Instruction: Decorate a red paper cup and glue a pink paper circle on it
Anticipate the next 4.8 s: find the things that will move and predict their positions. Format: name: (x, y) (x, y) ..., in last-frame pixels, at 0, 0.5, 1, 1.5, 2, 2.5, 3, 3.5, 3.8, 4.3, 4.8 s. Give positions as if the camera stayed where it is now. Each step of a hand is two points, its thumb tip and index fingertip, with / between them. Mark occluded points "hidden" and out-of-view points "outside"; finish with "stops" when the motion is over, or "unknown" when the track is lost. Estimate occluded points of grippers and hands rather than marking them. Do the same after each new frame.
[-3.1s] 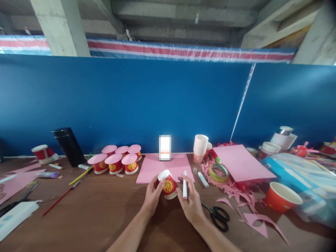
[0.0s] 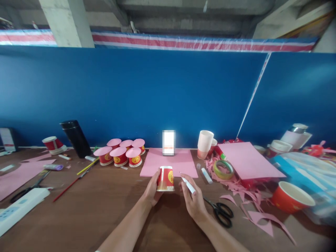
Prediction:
red paper cup with gold emblem: (166, 178) (166, 179) (166, 180) (165, 180) (166, 180) (165, 182) (168, 187) stops
left hand: (162, 169)/(170, 172) (162, 169)/(168, 172) (162, 170)/(169, 172) (161, 170)/(169, 172) (161, 170)/(168, 173) (160, 171)/(167, 173) (163, 177)/(166, 180) (161, 177)/(168, 177) (162, 178)/(168, 180) stops
right hand: (184, 184)/(181, 175) (182, 184)/(179, 177) (181, 182)/(179, 176) (179, 186)/(179, 175) (181, 185)/(181, 175) (181, 185)/(180, 176) (182, 185)/(179, 178) (178, 182)/(179, 175) stops

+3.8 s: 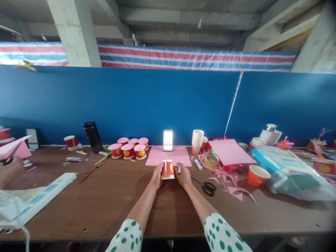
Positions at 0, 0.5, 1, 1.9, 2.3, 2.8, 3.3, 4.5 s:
right hand: (175, 167)/(176, 164) (175, 168)/(176, 165) (176, 168)/(176, 165) (180, 175)/(173, 168) stops

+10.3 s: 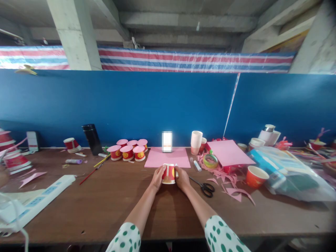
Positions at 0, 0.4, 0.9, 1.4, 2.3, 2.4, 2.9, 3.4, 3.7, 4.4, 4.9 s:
red paper cup with gold emblem: (169, 174) (169, 174) (169, 174) (169, 174) (169, 174) (169, 174) (169, 174) (169, 174) (168, 174) (167, 164) (165, 164)
white marker pen: (176, 173) (177, 173) (177, 173) (177, 173) (176, 173) (177, 173) (177, 174) (177, 174) (179, 171) (187, 162) (182, 163)
left hand: (166, 166)/(169, 168) (166, 166)/(169, 168) (166, 166)/(169, 168) (166, 166)/(169, 169) (166, 166)/(169, 169) (166, 166)/(169, 169) (166, 166)/(170, 168) (166, 166)/(169, 169) (166, 166)/(169, 168) (164, 157)/(165, 162) (161, 159)/(165, 161)
right hand: (177, 176)/(172, 170) (177, 176)/(172, 170) (177, 176)/(172, 170) (177, 176)/(172, 170) (176, 176)/(172, 170) (177, 176)/(172, 170) (177, 176)/(172, 171) (177, 176)/(172, 170) (176, 170)/(173, 168) (184, 159)/(182, 157) (179, 162)/(178, 161)

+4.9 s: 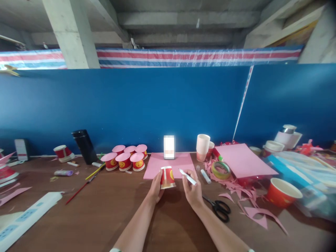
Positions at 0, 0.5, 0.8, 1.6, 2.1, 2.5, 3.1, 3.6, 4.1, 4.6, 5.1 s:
white marker pen: (188, 177) (188, 179) (186, 179) (186, 181) (186, 181) (184, 182) stops
right hand: (185, 176)/(183, 173) (185, 178)/(183, 173) (185, 178)/(181, 174) (184, 179)/(182, 179) (182, 180)/(181, 179) (181, 182)/(179, 180) (180, 183)/(177, 181) stops

